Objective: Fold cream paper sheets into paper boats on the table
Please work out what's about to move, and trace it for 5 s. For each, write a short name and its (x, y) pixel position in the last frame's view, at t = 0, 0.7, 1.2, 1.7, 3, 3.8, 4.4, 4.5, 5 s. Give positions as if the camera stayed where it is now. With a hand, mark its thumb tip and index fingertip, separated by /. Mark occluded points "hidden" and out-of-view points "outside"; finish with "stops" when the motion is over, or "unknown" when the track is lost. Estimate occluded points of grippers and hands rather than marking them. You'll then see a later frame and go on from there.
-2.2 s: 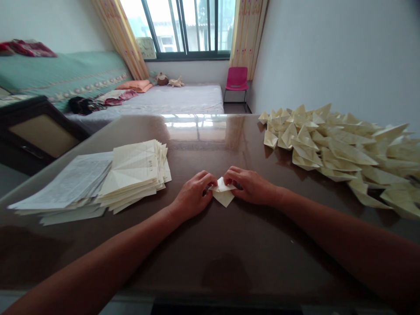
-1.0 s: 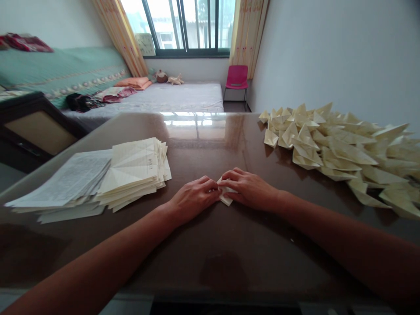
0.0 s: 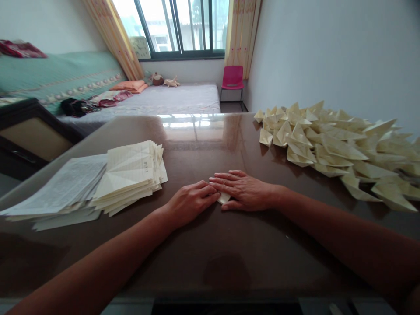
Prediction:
small folded cream paper: (223, 194) (221, 194) (220, 195) hidden (217, 169) (217, 173) stops
left hand: (216, 203)/(222, 197) (214, 200)/(218, 195) (211, 199)/(216, 196) (211, 181)/(213, 180) (212, 179)/(214, 178) (209, 169)/(212, 163) (204, 173)/(214, 164) stops
right hand: (223, 211)/(209, 186) (218, 205)/(207, 181) (217, 205)/(207, 181) (214, 184)/(206, 167) (219, 181)/(220, 174) (221, 164)/(221, 166) (220, 165)/(219, 166) stops

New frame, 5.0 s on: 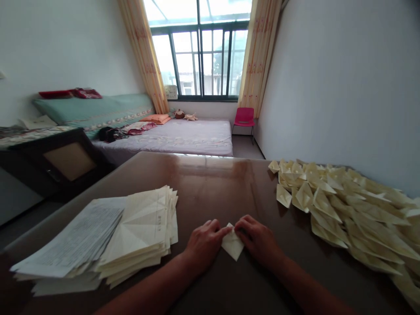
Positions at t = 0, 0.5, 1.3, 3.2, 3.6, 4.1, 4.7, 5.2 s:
left hand: (221, 237)/(232, 229) (223, 240)/(231, 235) (222, 240)/(231, 234) (224, 245)/(222, 243) (223, 249)/(224, 248) (225, 246)/(229, 245) (225, 236)/(225, 235) (227, 242)/(233, 236)
right hand: (239, 231)/(236, 234) (238, 232)/(237, 235) (236, 231)/(235, 235) (257, 242)/(243, 243) (247, 239)/(239, 239) (242, 244)/(240, 242) (236, 241)/(236, 229) (238, 238)/(234, 237)

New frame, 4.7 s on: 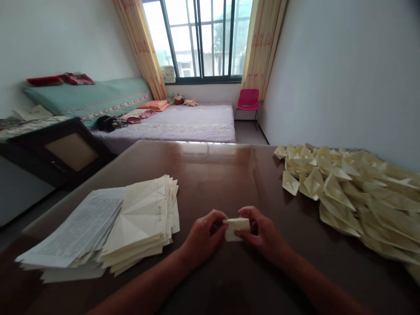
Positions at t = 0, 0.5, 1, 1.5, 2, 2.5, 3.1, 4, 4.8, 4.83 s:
left hand: (227, 226)/(226, 225) (229, 232)/(236, 226) (229, 236)/(232, 238) (225, 231)/(229, 236) (227, 225)/(230, 222) (227, 224)/(232, 218) (225, 237)/(230, 231) (213, 238)/(220, 235) (226, 241)/(232, 232) (226, 241)/(232, 232)
right hand: (239, 231)/(238, 218) (240, 227)/(237, 226) (245, 237)/(242, 239) (245, 235)/(242, 238) (244, 227)/(243, 226) (242, 223)/(240, 221) (243, 237)/(235, 229) (250, 244)/(243, 233) (244, 240)/(236, 229) (245, 240)/(236, 227)

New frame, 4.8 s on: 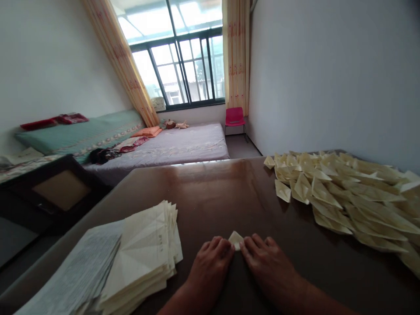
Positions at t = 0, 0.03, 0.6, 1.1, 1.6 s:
left hand: (232, 262)/(236, 251) (232, 261)/(236, 251) (236, 257)/(234, 245) (236, 253)/(235, 238) (234, 253)/(237, 236)
right hand: (250, 258)/(240, 246) (250, 257)/(240, 245) (262, 255)/(244, 251) (256, 254)/(244, 252) (243, 252)/(236, 239)

